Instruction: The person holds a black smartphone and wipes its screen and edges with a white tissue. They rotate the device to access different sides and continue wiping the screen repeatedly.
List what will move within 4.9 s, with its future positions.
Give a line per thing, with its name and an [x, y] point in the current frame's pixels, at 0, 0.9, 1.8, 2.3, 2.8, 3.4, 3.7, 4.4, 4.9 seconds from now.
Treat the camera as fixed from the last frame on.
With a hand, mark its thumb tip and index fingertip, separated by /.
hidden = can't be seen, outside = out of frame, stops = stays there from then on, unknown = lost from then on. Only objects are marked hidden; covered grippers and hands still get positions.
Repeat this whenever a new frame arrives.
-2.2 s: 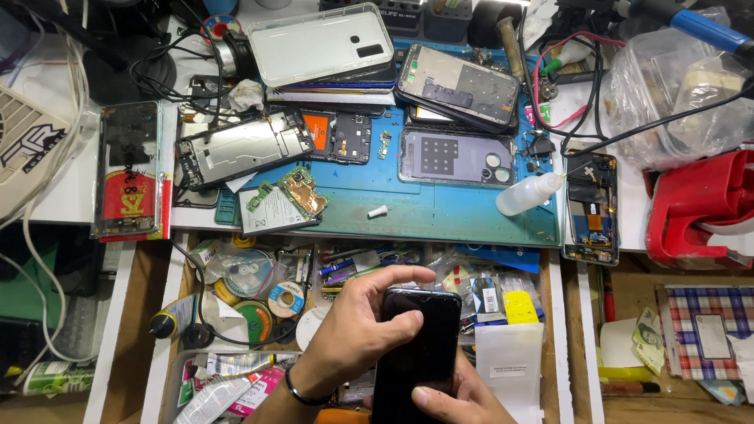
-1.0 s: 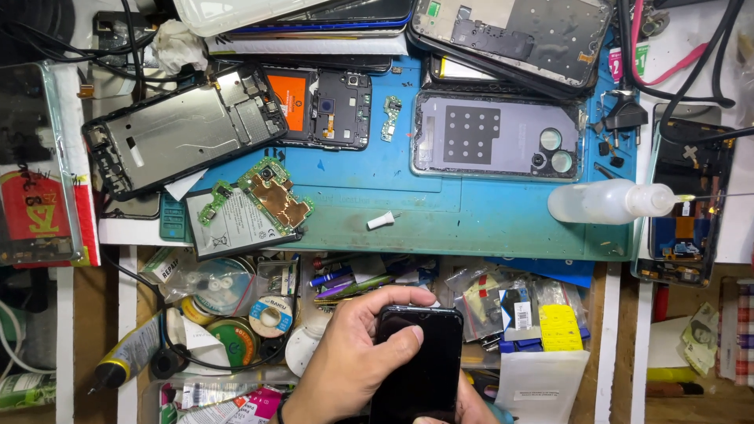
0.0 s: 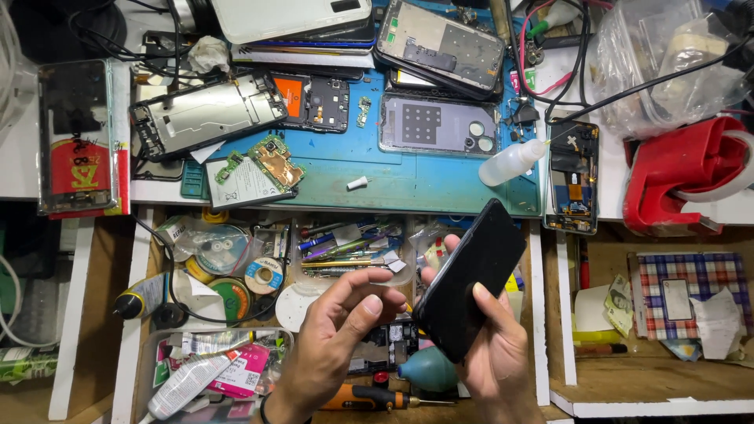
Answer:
black smartphone: [469, 280] [454, 329] [420, 349] [422, 354] [422, 358] [404, 366] [403, 369] [394, 286] [442, 327]
left hand: [377, 302]/[391, 280] [420, 357]/[426, 313] [398, 314]/[404, 293] [394, 338]/[407, 295] [398, 332]/[410, 323] [399, 356]/[417, 293] [400, 349]/[418, 331] [342, 259]/[322, 217] [387, 342]/[353, 288]
right hand: [477, 288]/[465, 244] [445, 352]/[429, 294] [419, 367]/[416, 316] [424, 372]/[416, 321] [424, 375]/[414, 327] [410, 388]/[395, 334] [409, 389]/[393, 330] [544, 312]/[453, 274] [463, 328]/[465, 300]

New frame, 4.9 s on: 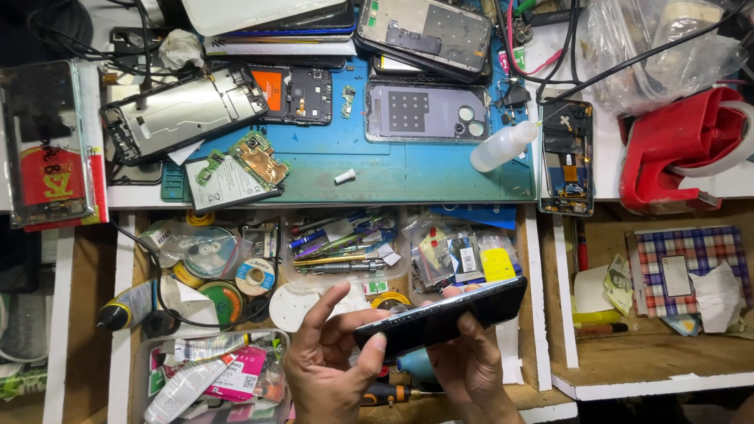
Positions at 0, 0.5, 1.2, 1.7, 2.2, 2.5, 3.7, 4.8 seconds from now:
black smartphone: [439, 319] [435, 324] [447, 328] [435, 334] [441, 335] [438, 338] [437, 315] [436, 315]
left hand: [383, 338]/[346, 285] [406, 367]/[391, 277] [441, 327]/[434, 316] [446, 358]/[444, 298] [439, 328]/[449, 316] [433, 326]/[439, 314] [429, 287]/[447, 267] [424, 284]/[438, 255]
right hand: [461, 318]/[462, 290] [453, 329]/[458, 303] [432, 336]/[436, 318] [427, 338]/[431, 312] [417, 345]/[420, 311] [417, 349]/[417, 312] [447, 331]/[423, 328] [445, 322]/[441, 329]

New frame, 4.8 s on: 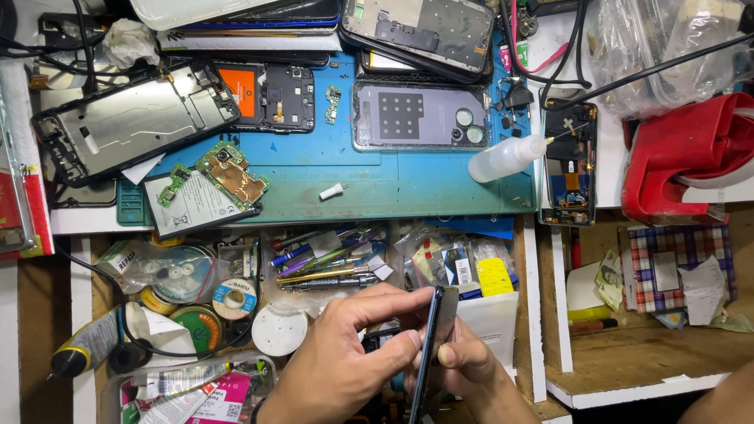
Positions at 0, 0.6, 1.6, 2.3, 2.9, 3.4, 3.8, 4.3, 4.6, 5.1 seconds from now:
left hand: [421, 332]/[436, 294] [404, 321]/[428, 283] [409, 339]/[417, 315] [402, 331]/[409, 316] [419, 331]/[421, 310] [419, 333]/[423, 315] [416, 331]/[423, 313] [416, 332]/[418, 301] [421, 338]/[422, 310] [417, 335]/[419, 319]
right hand: [441, 354]/[436, 357] [429, 337]/[404, 301] [406, 358]/[415, 352] [438, 356]/[422, 324] [443, 336]/[425, 316] [442, 335]/[428, 317] [437, 335]/[424, 317] [442, 332]/[426, 317] [442, 334]/[427, 316] [439, 338]/[424, 323]

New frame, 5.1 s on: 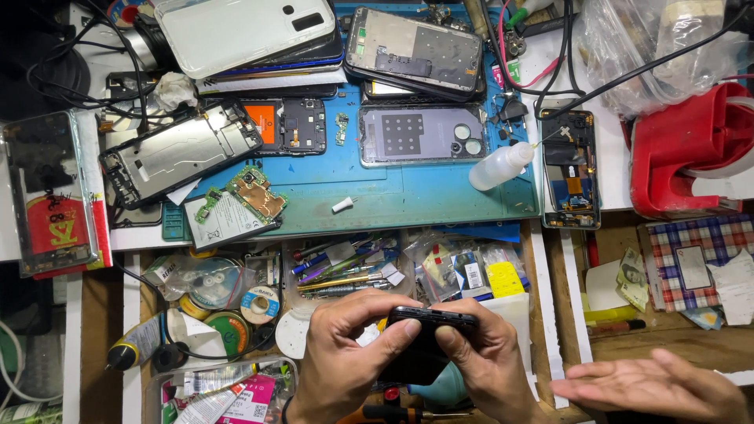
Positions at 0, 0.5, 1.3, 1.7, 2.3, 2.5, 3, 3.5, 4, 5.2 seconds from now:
black smartphone: [422, 345] [423, 336] [389, 346] [389, 343] [390, 345] [394, 319] [393, 310] [409, 294] [433, 316] [428, 288]
left hand: [416, 322]/[420, 310] [412, 331]/[415, 288] [370, 315]/[379, 292] [368, 316]/[381, 293] [370, 314]/[382, 292] [371, 296]/[374, 276] [380, 279]/[379, 271] [302, 253]/[307, 210] [323, 364]/[356, 308] [361, 328]/[296, 250]
right hand: [441, 330]/[429, 319] [454, 281]/[446, 289] [422, 351]/[386, 283] [419, 352]/[388, 283] [416, 353]/[386, 283] [406, 346]/[448, 242] [389, 366]/[382, 267] [409, 329]/[406, 238] [445, 378]/[446, 258] [394, 335]/[435, 247]

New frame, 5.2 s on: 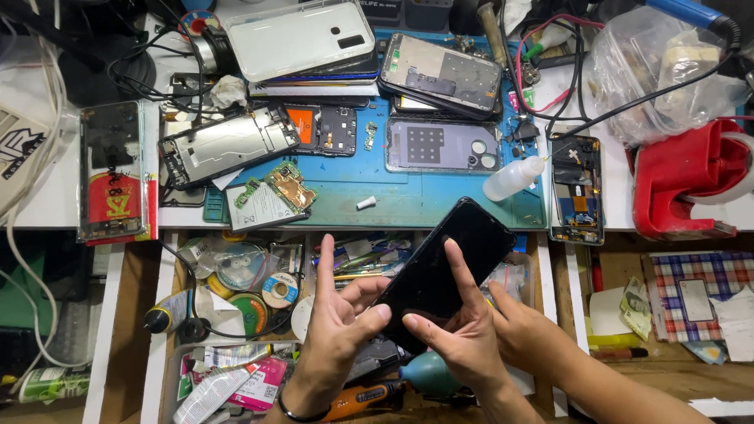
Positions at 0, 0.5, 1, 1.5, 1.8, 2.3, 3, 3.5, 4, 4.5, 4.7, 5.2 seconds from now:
black smartphone: [443, 277] [440, 279] [415, 294] [433, 295] [446, 298] [442, 293] [418, 265] [424, 260] [422, 265] [426, 264] stops
crumpled white tissue: [355, 325] [355, 325] [355, 325] [355, 325] [355, 325] [355, 325] [355, 325] [355, 325] [355, 325] [362, 317] [337, 322] [354, 222]
left hand: [381, 305]/[325, 236] [397, 307]/[330, 221] [422, 268]/[359, 156] [364, 302]/[309, 197] [369, 395]/[328, 287] [297, 338]/[289, 241] [289, 247]/[296, 235] [355, 216]/[363, 197] [281, 293]/[279, 290] [344, 324]/[338, 331] [331, 313]/[328, 313] [372, 229]/[349, 222]
right hand: [408, 318]/[450, 242] [408, 321]/[449, 247] [534, 291]/[470, 291] [412, 350]/[467, 253] [433, 354]/[478, 256] [424, 343]/[462, 247] [413, 304]/[411, 229] [420, 300]/[413, 229] [419, 305]/[415, 225] [423, 305]/[415, 226] [424, 304]/[415, 227] [428, 299]/[416, 228]

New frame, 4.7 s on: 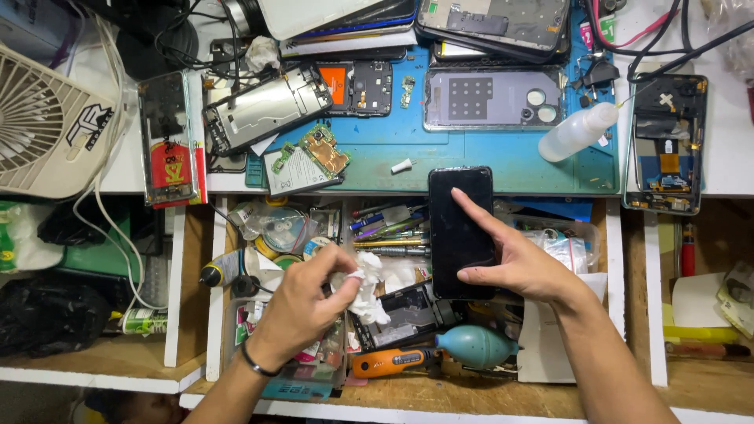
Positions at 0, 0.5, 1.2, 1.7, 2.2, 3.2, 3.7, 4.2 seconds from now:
crumpled white tissue: [365, 287] [386, 186] [354, 133] [399, 170] [443, 150] [476, 140] [497, 146] [485, 148]
left hand: [361, 279]/[358, 279] [405, 195]/[381, 186] [365, 142]/[340, 136] [395, 164]/[400, 139] [440, 168]/[436, 162] [446, 162]/[471, 151] [463, 158]/[495, 153] [450, 166]/[478, 161]
right hand: [459, 275]/[454, 192] [465, 270]/[455, 193] [467, 271]/[455, 193] [467, 274]/[455, 195] [471, 272]/[456, 197] [470, 271]/[455, 212] stops

